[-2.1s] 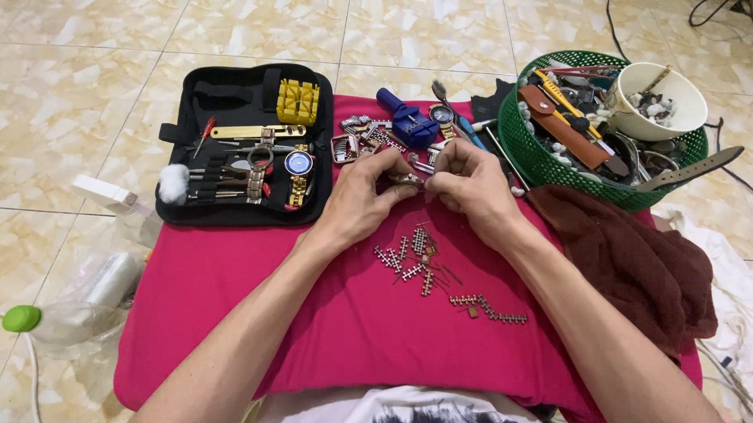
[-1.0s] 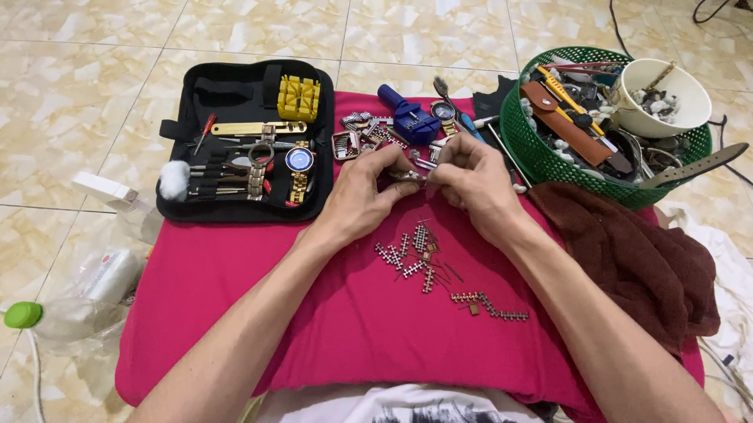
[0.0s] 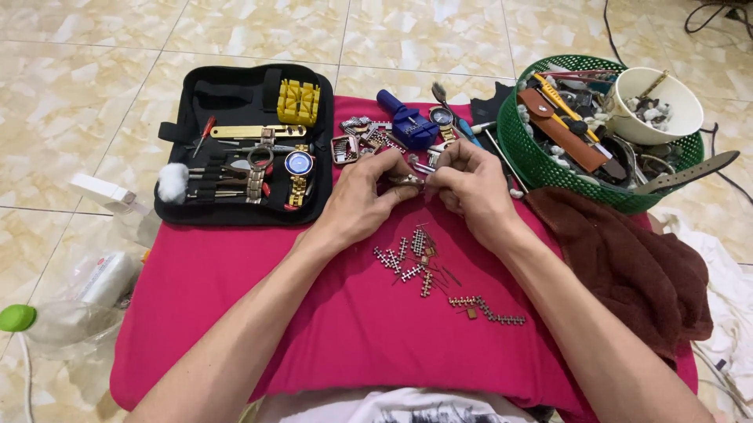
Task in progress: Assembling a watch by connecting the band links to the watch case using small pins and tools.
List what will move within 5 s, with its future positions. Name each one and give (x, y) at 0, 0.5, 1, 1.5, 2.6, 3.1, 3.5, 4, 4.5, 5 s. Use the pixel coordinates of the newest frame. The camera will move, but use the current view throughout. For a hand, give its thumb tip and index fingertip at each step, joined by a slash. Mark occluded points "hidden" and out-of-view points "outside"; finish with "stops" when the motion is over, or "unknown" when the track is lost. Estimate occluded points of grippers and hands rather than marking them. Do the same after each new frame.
left hand: (420, 194)/(414, 178) (419, 194)/(413, 178) (420, 194)/(414, 177) (419, 195)/(414, 178) (419, 196)/(413, 181) (419, 195)/(413, 180) (418, 195)/(414, 179) (417, 202)/(406, 183) stops
right hand: (427, 180)/(436, 172) (427, 182)/(431, 167) (427, 185)/(434, 172) (430, 184)/(434, 174) (430, 181)/(434, 171) (428, 181)/(434, 171) (431, 178)/(436, 169) (431, 174)/(437, 163) (431, 168)/(436, 157) (423, 168)/(423, 176)

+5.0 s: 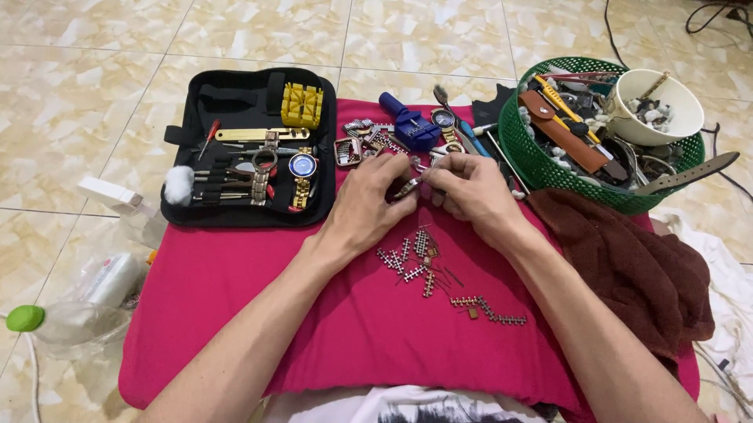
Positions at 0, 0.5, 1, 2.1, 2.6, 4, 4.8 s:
right hand: (425, 170)/(426, 178) (428, 172)/(433, 180) (428, 173)/(432, 183) (433, 167)/(429, 171) (424, 176)/(419, 165) (420, 172)/(413, 162) (420, 163)/(414, 155)

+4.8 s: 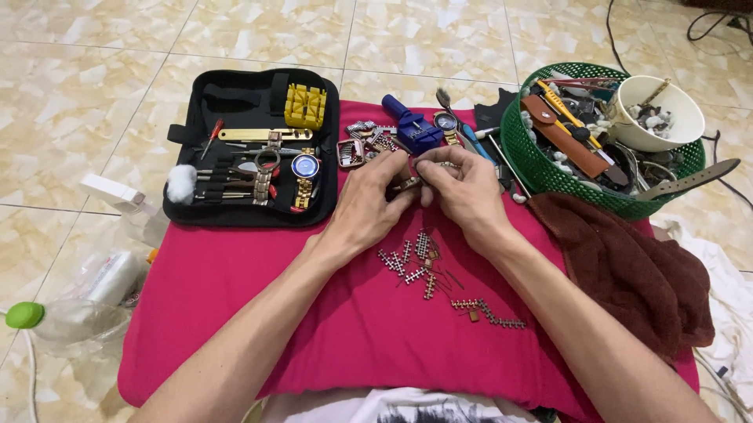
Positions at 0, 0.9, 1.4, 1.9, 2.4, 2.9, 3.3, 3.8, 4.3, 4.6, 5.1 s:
small metal watch case with band links: (408, 183) (407, 175) (406, 155) (407, 163) (408, 175) (406, 178) (402, 165) (417, 162) (414, 162) (411, 167) (407, 175)
left hand: (413, 192)/(406, 184) (415, 185)/(408, 175) (414, 165)/(409, 149) (416, 175)/(411, 161) (409, 186)/(407, 175) (410, 189)/(404, 177) (410, 173)/(399, 164) (427, 191)/(405, 169) (417, 176)/(411, 161) (408, 176)/(412, 162) (411, 182)/(412, 168)
right hand: (422, 164)/(416, 157) (422, 167)/(418, 159) (420, 149)/(413, 139) (422, 154)/(416, 147) (420, 167)/(415, 159) (416, 169)/(410, 161) (431, 162)/(426, 158) (438, 160)/(434, 158) (441, 154)/(438, 149) (434, 162)/(433, 156) (422, 169)/(420, 158)

